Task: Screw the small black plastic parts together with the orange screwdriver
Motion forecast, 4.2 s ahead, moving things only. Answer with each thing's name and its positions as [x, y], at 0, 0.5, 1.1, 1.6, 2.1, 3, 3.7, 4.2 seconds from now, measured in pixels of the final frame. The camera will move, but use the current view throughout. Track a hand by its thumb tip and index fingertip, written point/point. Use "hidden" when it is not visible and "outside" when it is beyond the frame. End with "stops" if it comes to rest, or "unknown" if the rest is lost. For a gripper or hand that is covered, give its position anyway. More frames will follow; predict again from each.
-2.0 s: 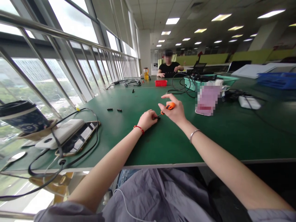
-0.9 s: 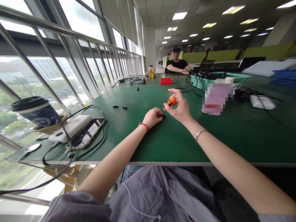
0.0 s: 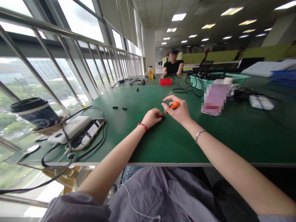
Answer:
right hand: [163, 105]/[165, 103] [164, 104]/[166, 101] [165, 106]/[166, 96] [165, 106]/[166, 97] [173, 101]/[176, 107] [173, 101]/[175, 106] [173, 101]/[176, 106] [170, 99]/[172, 98]

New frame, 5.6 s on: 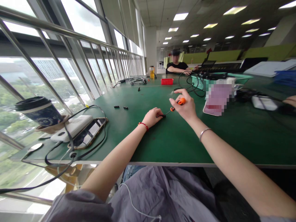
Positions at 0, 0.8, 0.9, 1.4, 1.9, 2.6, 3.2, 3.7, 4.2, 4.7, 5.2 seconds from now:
right hand: [170, 99]/[173, 96] [171, 100]/[172, 99] [171, 101]/[173, 93] [171, 102]/[172, 96] [171, 100]/[172, 98] [170, 101]/[175, 91] [171, 100]/[177, 88] [171, 102]/[174, 92] [171, 102]/[171, 99] [170, 102]/[171, 101] [168, 102]/[172, 98]

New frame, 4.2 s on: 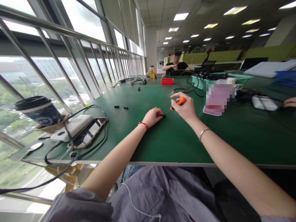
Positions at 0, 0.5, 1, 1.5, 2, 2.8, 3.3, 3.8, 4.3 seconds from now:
orange screwdriver: [177, 105] [177, 105] [176, 105] [174, 102] [175, 101] [178, 106] [172, 109] [169, 112] [169, 112]
right hand: [171, 101]/[171, 99] [171, 102]/[171, 101] [168, 102]/[172, 98] [169, 103]/[173, 91] [172, 103]/[172, 93] [174, 98]/[170, 103] [167, 111]/[168, 110] [167, 116]/[166, 114] [167, 116]/[166, 115]

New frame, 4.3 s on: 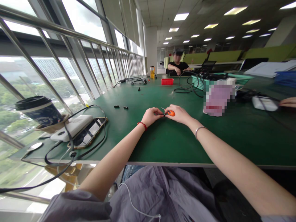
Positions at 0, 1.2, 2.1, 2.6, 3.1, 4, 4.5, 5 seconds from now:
orange screwdriver: [169, 112] [170, 111] [174, 109] [174, 109] [174, 109] [174, 109] [174, 110] [179, 103]
small black plastic part: [164, 115] [164, 115] [147, 107] [128, 113] [127, 112] [127, 113] [145, 114] [165, 119]
left hand: [163, 116]/[162, 116] [162, 117]/[163, 117] [147, 110]/[147, 110] [128, 114]/[126, 113] [127, 113]/[125, 113] [126, 114]/[125, 113] [146, 116]/[143, 115] [165, 120]/[162, 119]
right hand: [167, 116]/[166, 115] [167, 115]/[167, 114] [171, 112]/[170, 112] [171, 112]/[170, 112] [171, 112]/[170, 112] [171, 113]/[170, 113] [170, 113]/[169, 113] [175, 103]/[174, 104]

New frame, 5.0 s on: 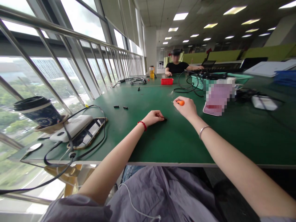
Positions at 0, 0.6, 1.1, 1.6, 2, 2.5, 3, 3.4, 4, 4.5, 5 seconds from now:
right hand: [175, 103]/[174, 104] [178, 95]/[181, 103] [177, 96]/[181, 104] [178, 98]/[180, 103] [175, 99]/[178, 91] [175, 99]/[178, 90] [172, 98]/[176, 91] [172, 98]/[177, 92] [171, 98]/[175, 97] [173, 102]/[175, 92] [173, 102]/[174, 94]

